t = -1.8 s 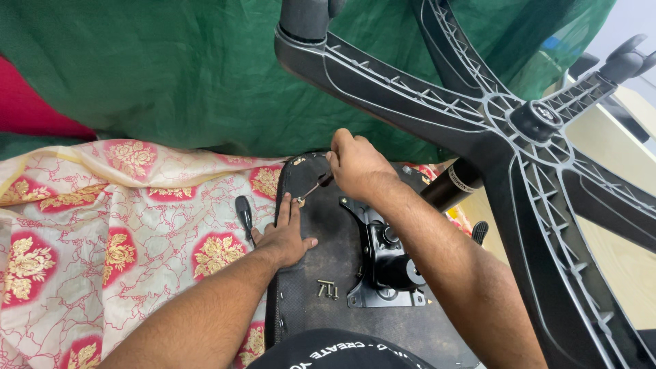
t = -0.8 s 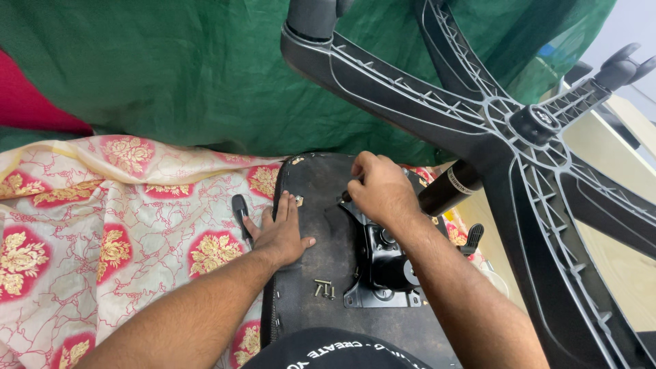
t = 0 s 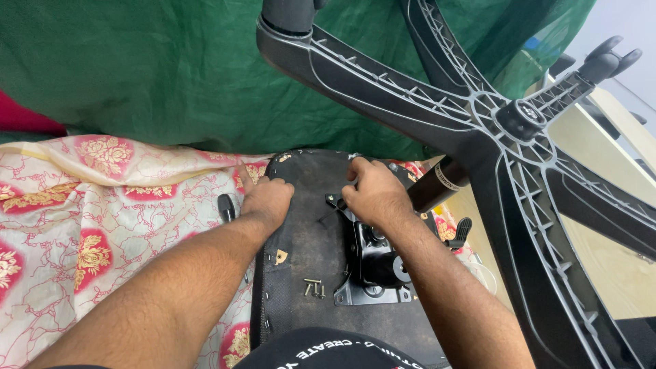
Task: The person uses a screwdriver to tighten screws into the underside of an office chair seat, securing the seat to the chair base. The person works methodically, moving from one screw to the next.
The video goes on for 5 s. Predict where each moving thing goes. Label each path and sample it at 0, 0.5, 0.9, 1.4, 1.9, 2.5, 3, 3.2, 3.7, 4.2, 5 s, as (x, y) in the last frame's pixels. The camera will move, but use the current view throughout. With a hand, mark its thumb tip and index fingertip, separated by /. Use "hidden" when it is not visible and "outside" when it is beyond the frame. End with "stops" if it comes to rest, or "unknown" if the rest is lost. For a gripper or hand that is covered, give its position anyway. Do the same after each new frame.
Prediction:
left hand: (274, 200)/(283, 198) (284, 207)/(295, 191) (292, 201)/(279, 198) (288, 203)/(284, 195) (293, 201)/(284, 198) (293, 202)/(282, 203) (282, 205)/(292, 194) (283, 204)/(289, 193) (284, 208)/(295, 195) (296, 205)/(283, 199) (290, 210)/(285, 189)

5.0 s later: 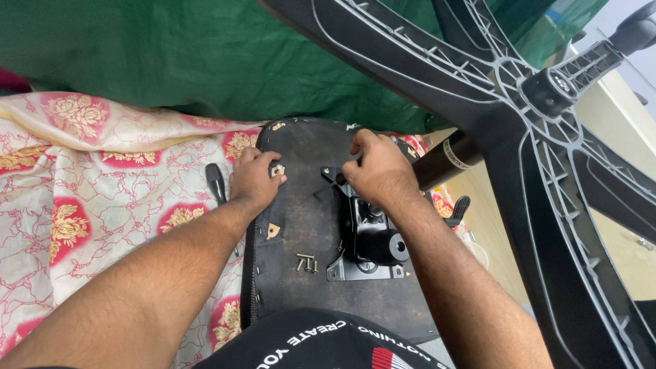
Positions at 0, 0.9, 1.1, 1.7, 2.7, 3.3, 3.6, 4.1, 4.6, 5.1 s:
black-handled screwdriver: (341, 178) (340, 177) (340, 178) (353, 148) stops
left hand: (284, 177)/(279, 155) (283, 175)/(280, 169) (288, 173)/(283, 168) (320, 199)/(319, 168) (328, 212)/(323, 177) (327, 214)/(323, 177) unknown
right hand: (352, 168)/(358, 151) (352, 167)/(357, 151) (353, 168)/(357, 153) (361, 135)/(368, 121) (350, 137)/(357, 126) (357, 136)/(352, 118) (361, 130)/(366, 121) (358, 134)/(362, 124) (355, 141)/(352, 118) (361, 140)/(362, 121)

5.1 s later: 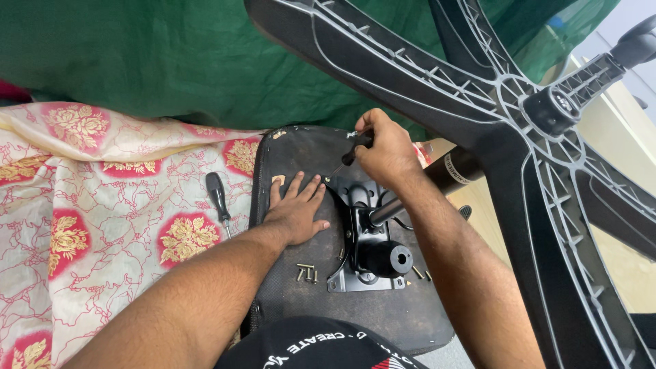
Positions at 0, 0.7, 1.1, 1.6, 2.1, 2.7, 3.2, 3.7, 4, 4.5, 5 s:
right hand: (361, 149)/(362, 130) (357, 135)/(369, 129) (352, 137)/(375, 123) (356, 138)/(368, 125) (357, 138)/(371, 125) (360, 138)/(369, 128) (362, 136)/(376, 118) (359, 137)/(372, 122) (370, 137)/(386, 114) (370, 138)/(386, 112) (373, 136)/(381, 109)

